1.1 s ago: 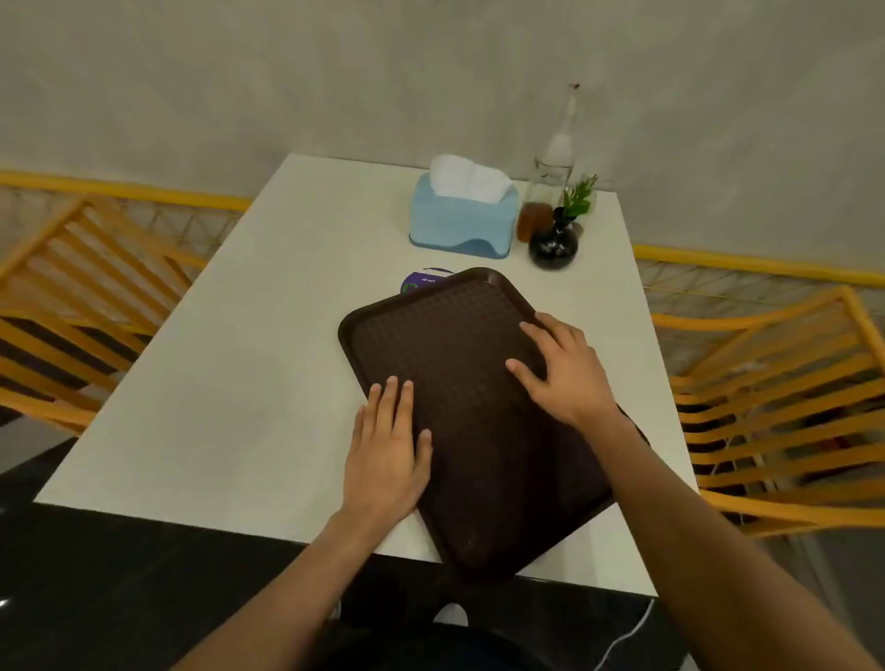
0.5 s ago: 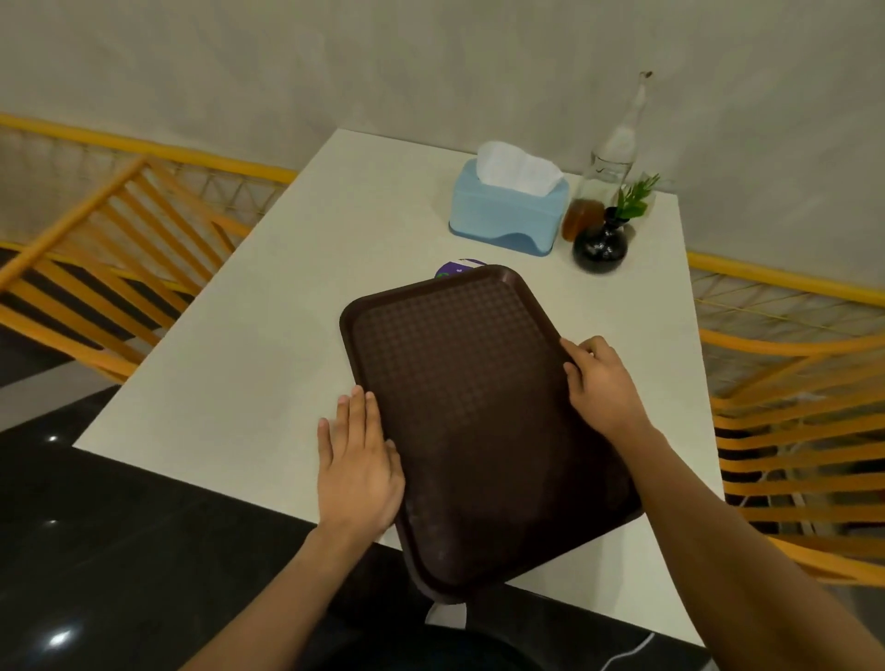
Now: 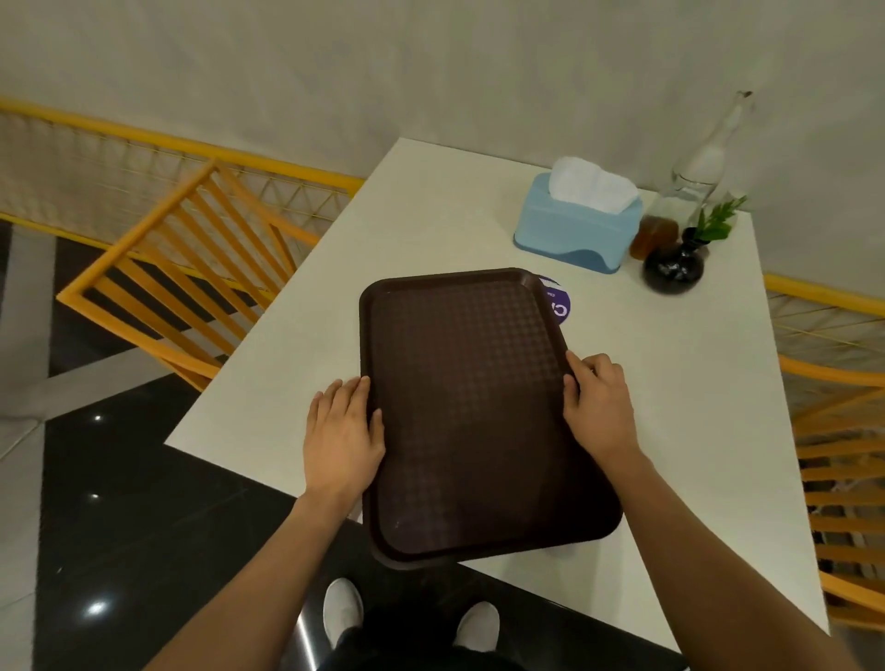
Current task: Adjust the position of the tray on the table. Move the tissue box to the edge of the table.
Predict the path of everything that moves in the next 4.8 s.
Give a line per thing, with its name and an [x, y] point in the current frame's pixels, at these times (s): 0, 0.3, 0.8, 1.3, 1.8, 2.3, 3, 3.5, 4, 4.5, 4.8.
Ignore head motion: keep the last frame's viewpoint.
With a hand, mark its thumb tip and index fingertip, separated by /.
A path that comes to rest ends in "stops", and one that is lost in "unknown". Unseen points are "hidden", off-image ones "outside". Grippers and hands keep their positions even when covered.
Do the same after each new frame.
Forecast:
dark brown plastic tray: [477, 412] [442, 393] [397, 377] [386, 353] [381, 324] [373, 338] [375, 339] [375, 340] [372, 318] stops
left hand: [377, 409]/[361, 383] [344, 385]/[333, 363] [297, 348]/[298, 326] [292, 321]/[297, 297] [296, 292]/[299, 269] [284, 316]/[288, 280] [286, 313]/[290, 279] [286, 312]/[291, 279] [318, 284]/[317, 251] [499, 228]/[487, 192] [538, 231]/[508, 187]
right hand: [569, 376]/[573, 353] [535, 372]/[545, 350] [489, 374]/[504, 358] [463, 366]/[488, 341] [452, 335]/[478, 315] [439, 355]/[471, 328] [442, 356]/[473, 329] [441, 355]/[475, 329] [465, 334]/[499, 320] [584, 270]/[613, 252] [604, 244]/[652, 227]

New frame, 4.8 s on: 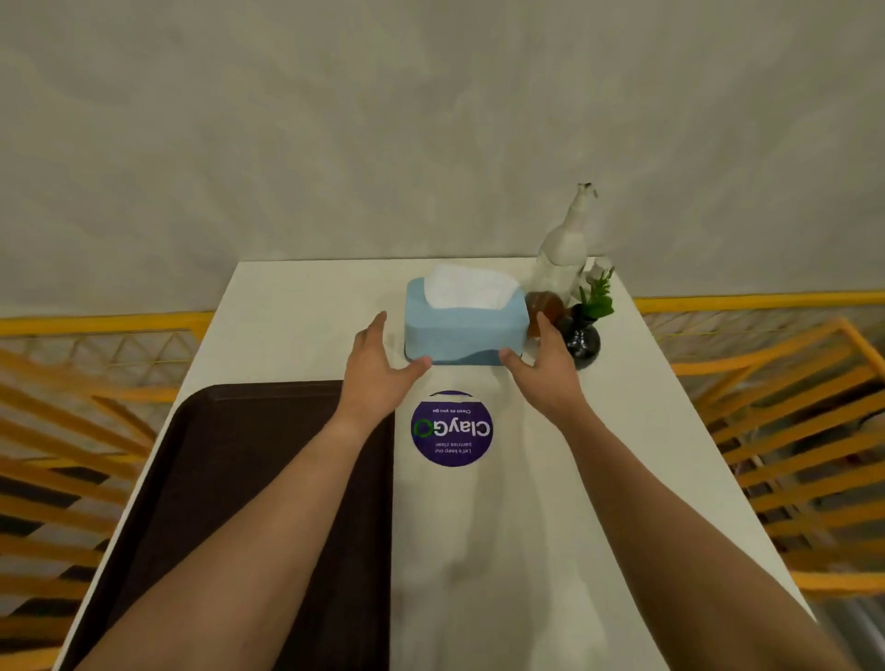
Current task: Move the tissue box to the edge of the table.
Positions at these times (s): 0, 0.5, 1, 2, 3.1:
light blue tissue box: [466, 320] [466, 319] [456, 317] [277, 276] [280, 269]
left hand: [429, 358]/[380, 314] [442, 350]/[401, 310] [432, 340]/[406, 311] [236, 297]/[213, 266] [249, 296]/[228, 272]
right hand: [501, 348]/[539, 314] [496, 355]/[519, 319] [491, 348]/[507, 320] [299, 303]/[328, 275] [299, 294]/[321, 266]

